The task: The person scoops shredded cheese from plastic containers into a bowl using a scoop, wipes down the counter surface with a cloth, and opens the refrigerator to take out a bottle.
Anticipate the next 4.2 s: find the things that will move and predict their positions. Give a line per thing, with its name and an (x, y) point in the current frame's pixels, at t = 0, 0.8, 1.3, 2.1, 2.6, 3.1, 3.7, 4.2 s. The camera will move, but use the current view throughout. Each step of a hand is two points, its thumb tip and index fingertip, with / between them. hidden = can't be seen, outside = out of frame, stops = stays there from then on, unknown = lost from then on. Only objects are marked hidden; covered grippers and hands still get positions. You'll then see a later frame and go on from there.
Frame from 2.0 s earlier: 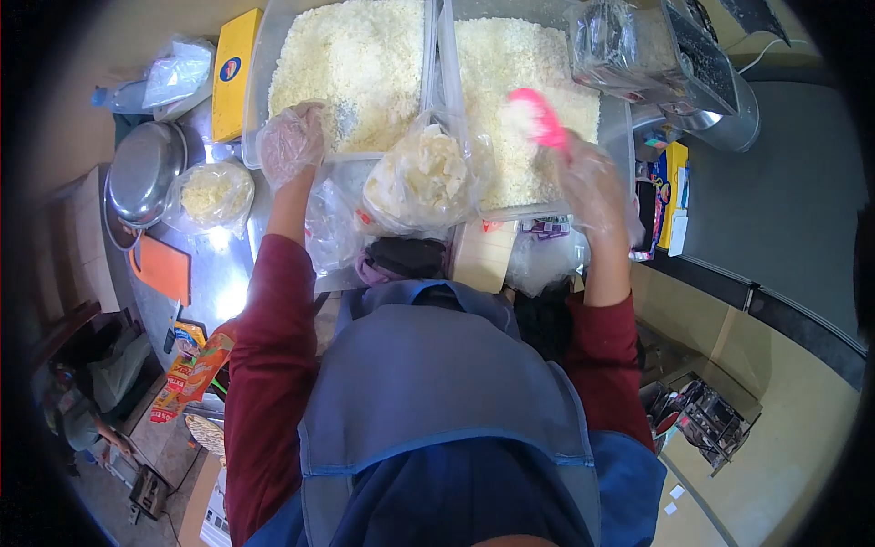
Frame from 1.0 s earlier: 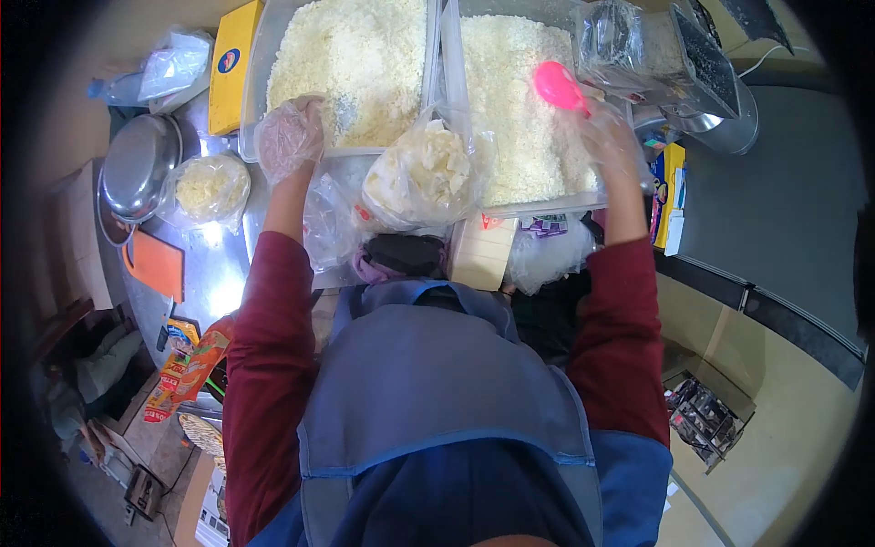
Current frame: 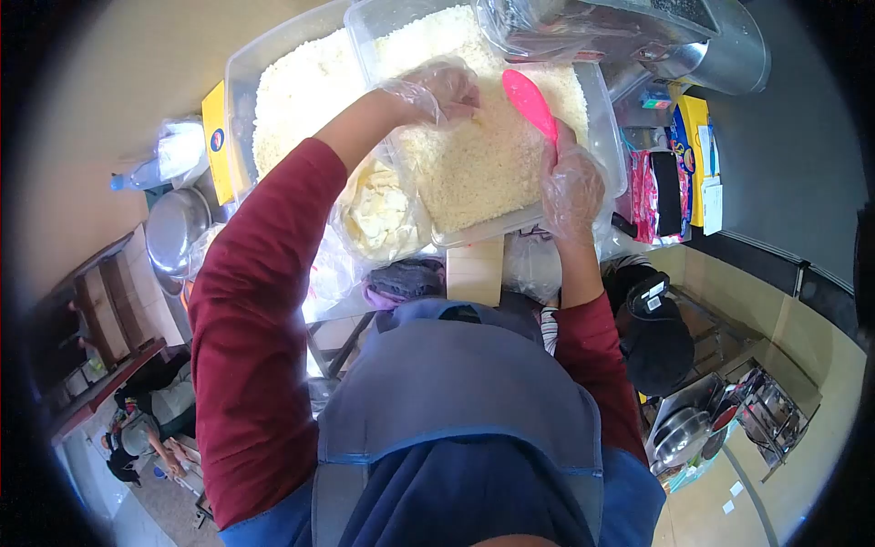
pink plastic scoop: (532, 105) (459, 154) (462, 118) (495, 170) (472, 209) (514, 175) (475, 194) (519, 174)
left hand: (465, 116)/(471, 106) (370, 166)/(372, 144) (296, 181)/(287, 150) (305, 174)/(297, 158) (306, 177)/(300, 161) (304, 174)/(301, 161) (310, 181)/(290, 167) (308, 180)/(292, 167)
right hand: (550, 142)/(558, 123) (507, 164)/(509, 148) (500, 140)/(508, 134) (551, 187)/(560, 184) (526, 194)/(532, 191) (533, 185)/(540, 177) (526, 183)/(534, 167) (520, 181)/(518, 157)

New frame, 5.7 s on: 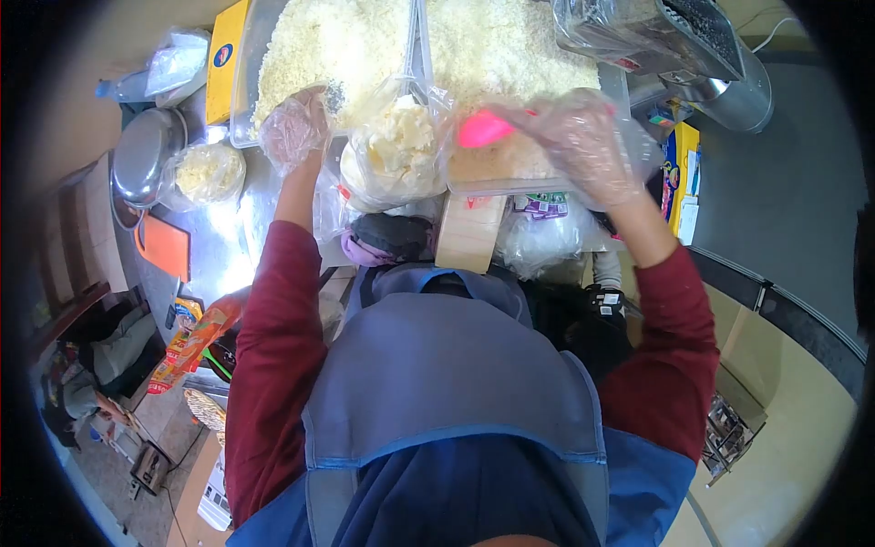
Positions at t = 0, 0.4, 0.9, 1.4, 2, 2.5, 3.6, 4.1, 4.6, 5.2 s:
pink plastic scoop: (487, 129) (490, 137) (471, 148) (487, 151) (534, 84) (456, 65) (529, 74) (511, 25) (552, 34) (485, 19)
left hand: (321, 101)/(318, 92) (344, 70)/(329, 55) (425, 8)/outside (422, 6)/outside (423, 10)/(403, 4) (422, 9)/outside (436, 6)/(422, 1) stops
right hand: (547, 126)/(510, 111) (542, 133)/(523, 120) (529, 139)/(502, 121) (536, 150)/(515, 130) (572, 125)/(561, 104) (501, 101)/(500, 90) (552, 96)/(551, 76) (513, 46)/(518, 42) (546, 70)/(552, 53) (499, 56)/(513, 46)

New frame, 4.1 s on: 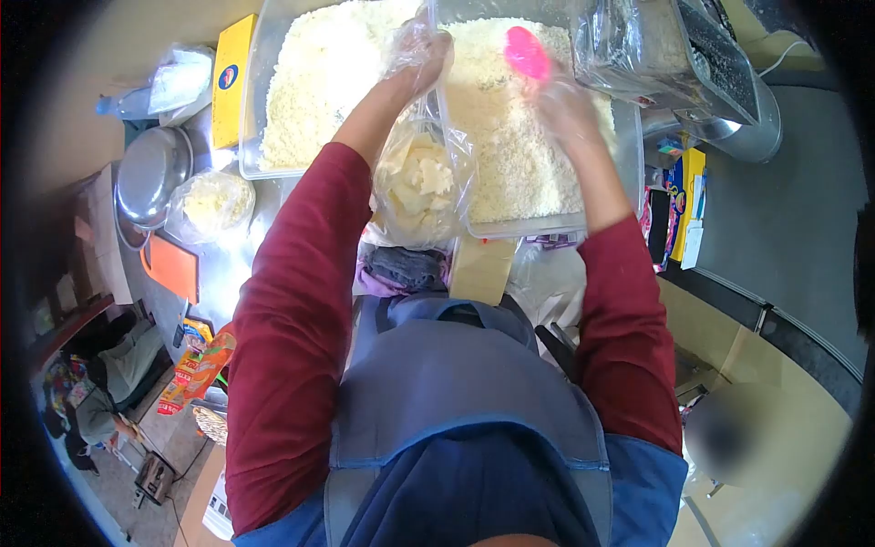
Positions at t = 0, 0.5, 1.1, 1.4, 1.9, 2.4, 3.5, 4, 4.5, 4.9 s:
pink plastic scoop: (528, 56) (566, 61) (503, 48) (602, 99) (569, 44) (601, 109) (604, 114) (608, 129) (573, 121) (544, 116)
left hand: (449, 42)/(436, 29) (452, 32)/(437, 26) (449, 37)/(436, 24) (452, 33)/(438, 16) (446, 35)/(435, 23) (451, 38)/(441, 42) (445, 32)/(436, 29) (387, 69)/(361, 36) (328, 109)/(298, 94) (322, 117)/(310, 99)
right hand: (530, 79)/(534, 74) (559, 99)/(564, 80) (514, 88)/(528, 77) (592, 107)/(592, 116) (558, 77)/(558, 65) (588, 144)/(592, 140) (602, 140)/(610, 130) (602, 157)/(608, 157) (592, 153)/(596, 137) (576, 147)/(575, 131)

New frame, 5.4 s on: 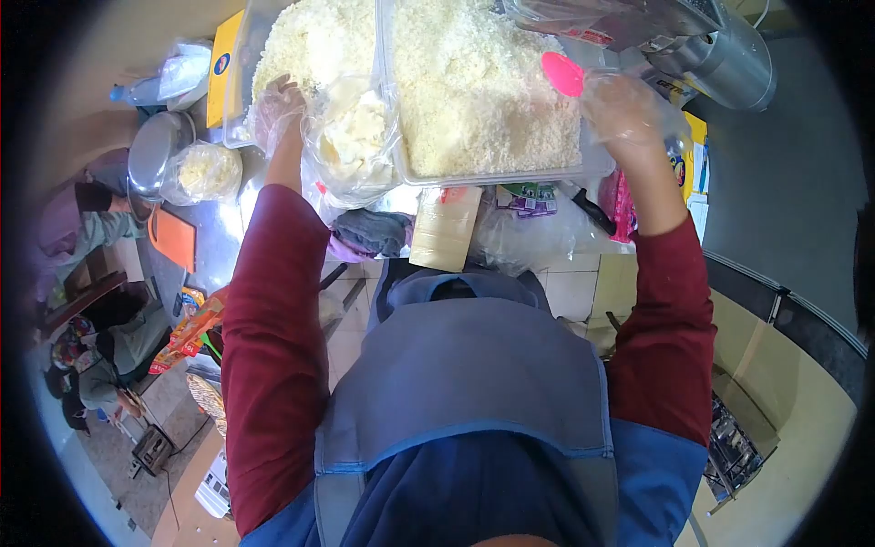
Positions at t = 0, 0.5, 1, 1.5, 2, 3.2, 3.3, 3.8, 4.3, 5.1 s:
pink plastic scoop: (565, 75) (483, 82) (480, 118) (533, 120) (549, 135) (538, 107) (511, 102) (439, 67) (472, 82) (517, 74)
right hand: (587, 115)/(588, 104) (526, 97)/(525, 87) (523, 138)/(516, 116) (557, 146)/(552, 127) (433, 160)/(427, 146) (562, 137)/(564, 106) (533, 139)/(541, 115) (470, 82)/(488, 65) (498, 96)/(520, 87) (537, 98)/(544, 86)

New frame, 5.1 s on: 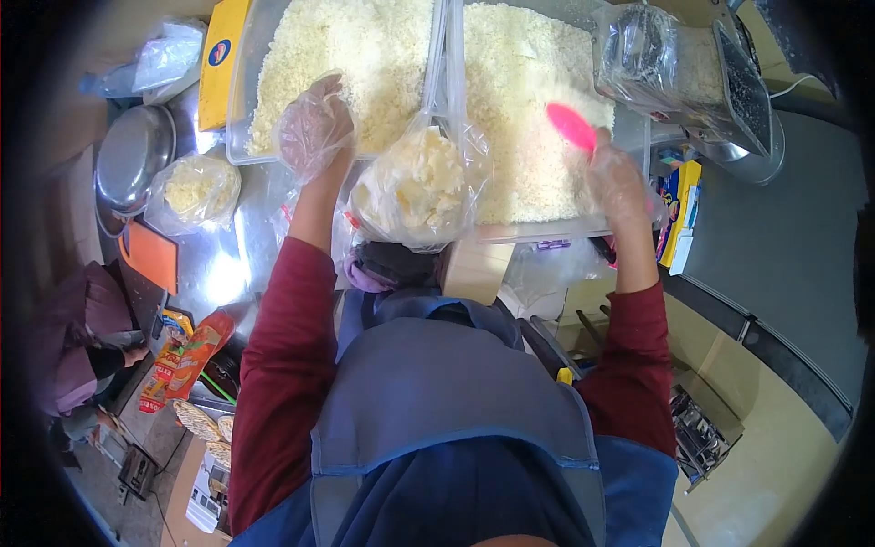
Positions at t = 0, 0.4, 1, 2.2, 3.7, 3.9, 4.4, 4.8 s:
pink plastic scoop: (573, 127) (530, 93) (558, 130) (551, 164) (552, 118) (580, 157) (571, 177) (549, 119)
right hand: (586, 154)/(592, 141) (552, 113)/(563, 109) (527, 155)/(536, 146) (571, 184)/(585, 164) (569, 152)/(572, 130) (595, 191)/(598, 167) (599, 181)/(602, 161) (576, 149)/(579, 131)

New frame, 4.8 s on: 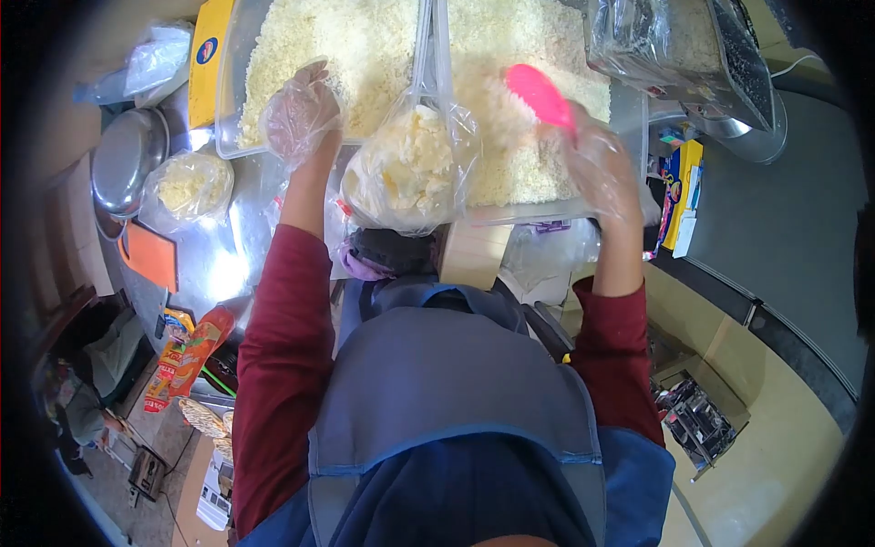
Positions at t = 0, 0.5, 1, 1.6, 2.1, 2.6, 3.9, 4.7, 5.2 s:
pink plastic scoop: (541, 97) (555, 118) (541, 101) (526, 120) (591, 129) (514, 90) (524, 175) (564, 79) (570, 124)
right hand: (570, 126)/(573, 108) (572, 154)/(576, 130) (573, 139)/(576, 126) (567, 145)/(556, 132) (610, 163)/(609, 141) (556, 120)/(542, 89) (555, 204)/(557, 190) (573, 111)/(581, 103) (588, 170)/(587, 169)

